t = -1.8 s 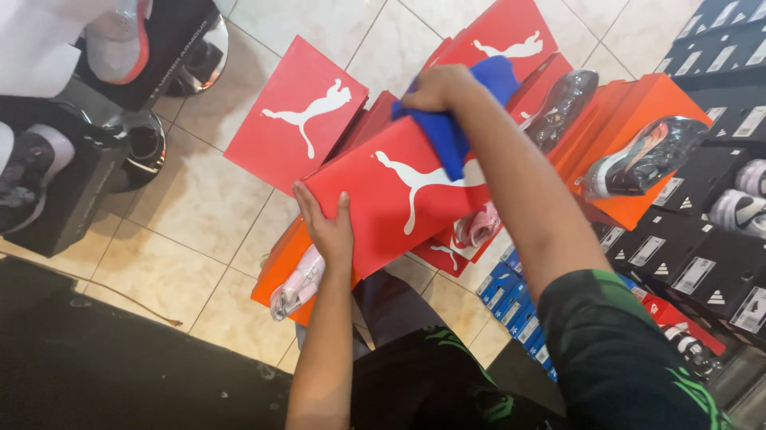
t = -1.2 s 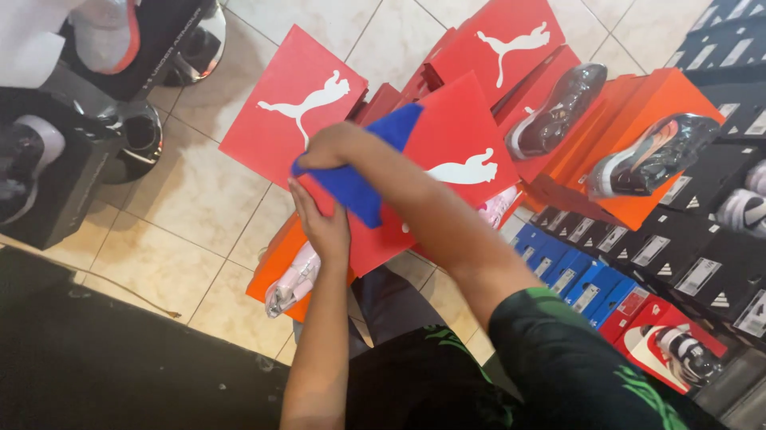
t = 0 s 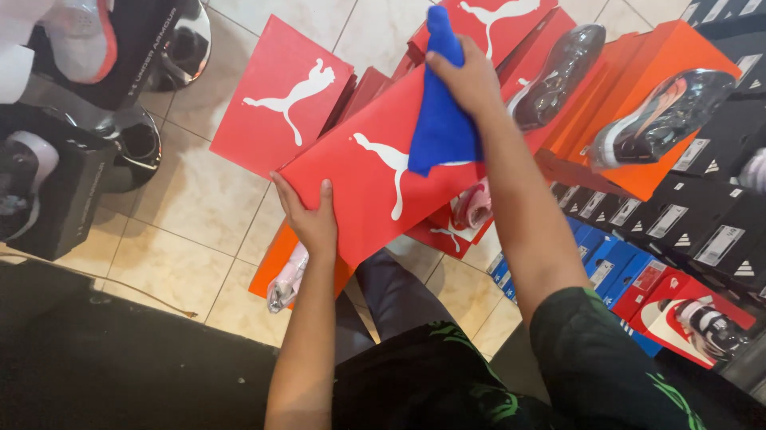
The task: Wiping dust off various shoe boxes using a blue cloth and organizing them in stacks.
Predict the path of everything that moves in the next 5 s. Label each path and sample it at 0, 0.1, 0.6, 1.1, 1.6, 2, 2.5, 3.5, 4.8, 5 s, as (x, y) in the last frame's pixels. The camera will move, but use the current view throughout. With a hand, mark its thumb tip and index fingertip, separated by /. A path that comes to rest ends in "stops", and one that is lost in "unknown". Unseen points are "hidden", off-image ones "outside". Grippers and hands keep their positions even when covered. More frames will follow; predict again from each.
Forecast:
blue cloth: (440, 119) (452, 115) (484, 147) (499, 166) (466, 112) (503, 177) (483, 146) (494, 168) (428, 210) (385, 234)
red Puma shoe box: (385, 165) (387, 166) (385, 159) (388, 158) (384, 160) (391, 161) (386, 161) (391, 154) (396, 154) (399, 154)
left hand: (324, 181)/(270, 174) (323, 181)/(270, 174) (326, 183)/(271, 171) (324, 184)/(271, 173) (322, 183)/(269, 176) (328, 186)/(273, 174) (324, 187)/(270, 175) (322, 182)/(267, 171) (341, 145)/(314, 147) (341, 147)/(314, 145)
right hand: (431, 57)/(447, 43) (443, 53)/(440, 55) (449, 100)/(447, 93) (472, 109)/(473, 131) (447, 47)/(439, 80) (469, 121)/(472, 135) (453, 91)/(453, 106) (492, 122)/(485, 128) (480, 166)/(454, 154) (439, 190)/(415, 185)

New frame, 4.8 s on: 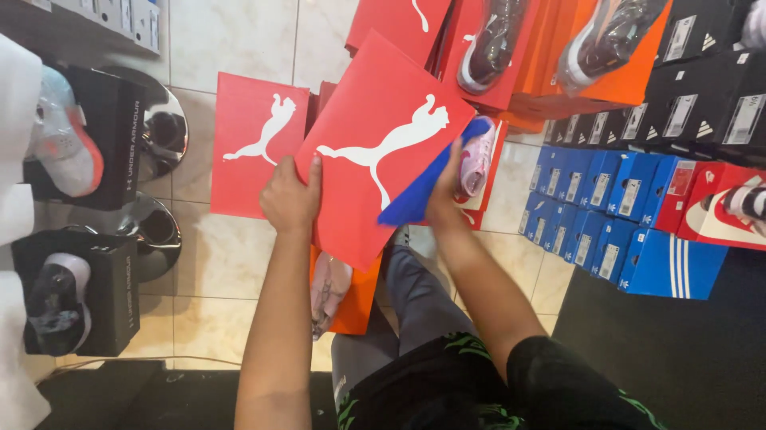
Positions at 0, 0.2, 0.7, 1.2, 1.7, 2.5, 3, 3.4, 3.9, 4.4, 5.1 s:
blue cloth: (421, 191) (391, 228) (403, 205) (442, 142) (395, 214) (399, 202) (372, 250) (421, 163) (358, 270) (426, 150) (424, 143)
right hand: (452, 129)/(428, 128) (424, 168)/(404, 172) (423, 146)/(424, 154) (459, 93)/(454, 99) (418, 167)/(416, 165) (423, 154)/(420, 156) (388, 202)/(389, 197) (442, 116)/(437, 124) (375, 217)/(380, 214) (439, 103)/(438, 105) (451, 92)/(431, 99)

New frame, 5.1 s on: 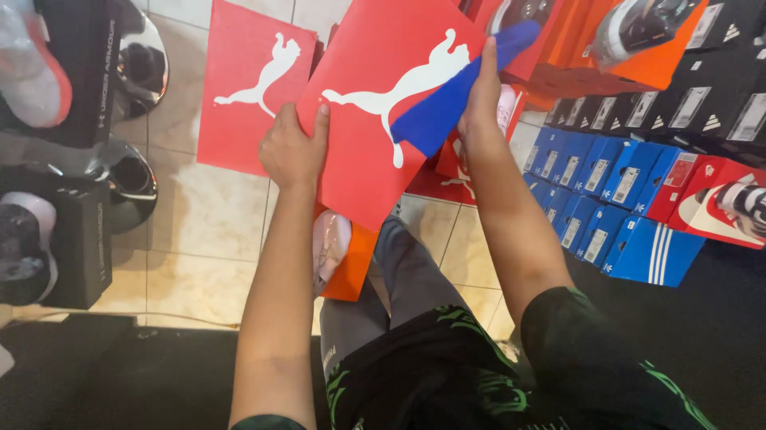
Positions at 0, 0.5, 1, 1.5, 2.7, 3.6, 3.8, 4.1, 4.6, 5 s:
blue cloth: (445, 105) (370, 255) (427, 202) (289, 243) (323, 193) (305, 187) (304, 182) (336, 195) (338, 191) (299, 146)
red Puma shoe box: (395, 96) (401, 101) (374, 117) (355, 132) (361, 127) (356, 123) (358, 120) (359, 120) (358, 115) (383, 107)
left hand: (321, 108)/(297, 127) (336, 108)/(305, 112) (382, 257)/(372, 176) (313, 259)/(291, 254) (343, 200)/(346, 184) (317, 191)/(321, 175) (317, 192)/(323, 175) (360, 208)/(356, 200) (363, 214)/(356, 198) (272, 155)/(285, 138)
right hand: (485, 48)/(458, 56) (381, 215)/(383, 208) (408, 248)/(409, 213) (356, 162)/(353, 116) (361, 145)/(367, 89) (358, 145)/(365, 91) (358, 145)/(366, 89) (360, 145)/(366, 90) (359, 141)/(365, 87) (363, 146)/(370, 90)

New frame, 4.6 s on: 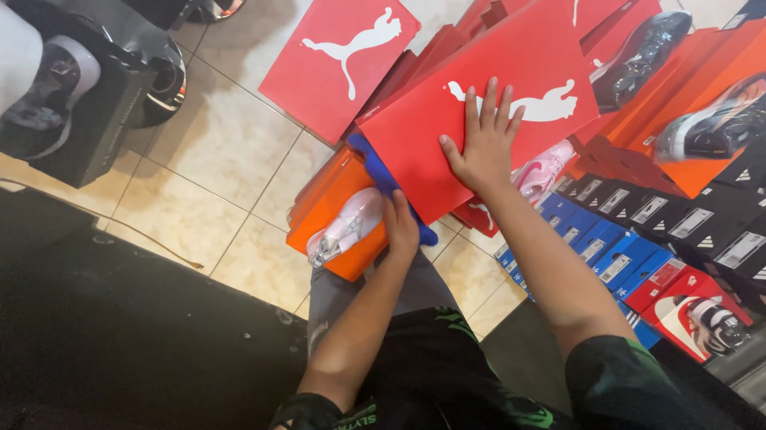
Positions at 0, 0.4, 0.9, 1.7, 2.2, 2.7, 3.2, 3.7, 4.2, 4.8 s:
blue cloth: (381, 173) (389, 114) (493, 42) (531, 27) (461, 60) (371, 119) (405, 192) (398, 189) (367, 141) (394, 232)
red Puma shoe box: (476, 107) (502, 111) (545, 104) (550, 103) (536, 101) (501, 108) (479, 121) (479, 123) (483, 119) (495, 118)
left hand: (396, 203)/(394, 186) (366, 111)/(376, 101) (527, 11)/(522, 7) (577, 8)/(541, 18) (511, 19)/(480, 26) (368, 87)/(385, 65) (404, 200)/(384, 181) (400, 202)/(387, 184) (369, 153)/(355, 133) (396, 239)/(375, 219)

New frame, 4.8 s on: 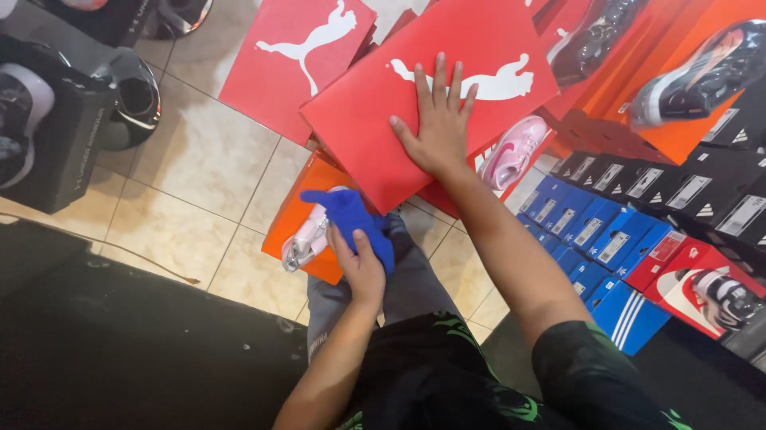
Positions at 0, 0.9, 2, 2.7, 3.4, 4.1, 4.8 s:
blue cloth: (357, 225) (349, 130) (406, 107) (429, 124) (490, 69) (511, 54) (504, 108)
left hand: (358, 231)/(338, 214) (326, 162)/(309, 136) (332, 154)/(310, 130) (333, 157)/(301, 119) (379, 75)/(366, 52) (374, 73)/(362, 50) (378, 68)/(364, 49)
right hand: (390, 115)/(418, 65) (346, 161)/(325, 126) (393, 133)/(390, 84) (414, 149)/(413, 109) (474, 40)/outside outside/(485, 3) (526, 74)/(523, 66)

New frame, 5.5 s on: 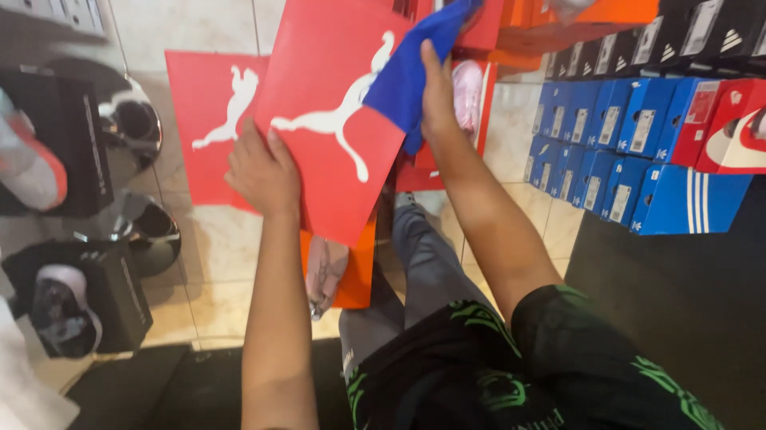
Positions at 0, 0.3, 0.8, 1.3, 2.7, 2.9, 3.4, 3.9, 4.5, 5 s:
blue cloth: (409, 78) (348, 220) (389, 254) (465, 251) (626, 203) (610, 172) (463, 209) (449, 239) (436, 238) (422, 237)
red Puma shoe box: (341, 113) (346, 113) (352, 108) (358, 142) (377, 147) (379, 145) (416, 180) (399, 163) (396, 155) (395, 151)
left hand: (270, 132)/(248, 122) (271, 129)/(248, 119) (276, 124)/(256, 116) (338, 229)/(310, 193) (399, 261)/(376, 262) (398, 256)/(393, 245) (429, 301)/(423, 268) (406, 285)/(408, 252) (404, 277)/(404, 248) (400, 269)/(404, 243)
right hand: (428, 49)/(432, 40) (354, 196)/(372, 180) (390, 230)/(388, 221) (492, 269)/(479, 258) (698, 187)/(663, 170) (680, 150)/(648, 123) (507, 250)/(471, 224) (453, 257)/(426, 250) (444, 269)/(419, 256) (427, 268)/(403, 253)

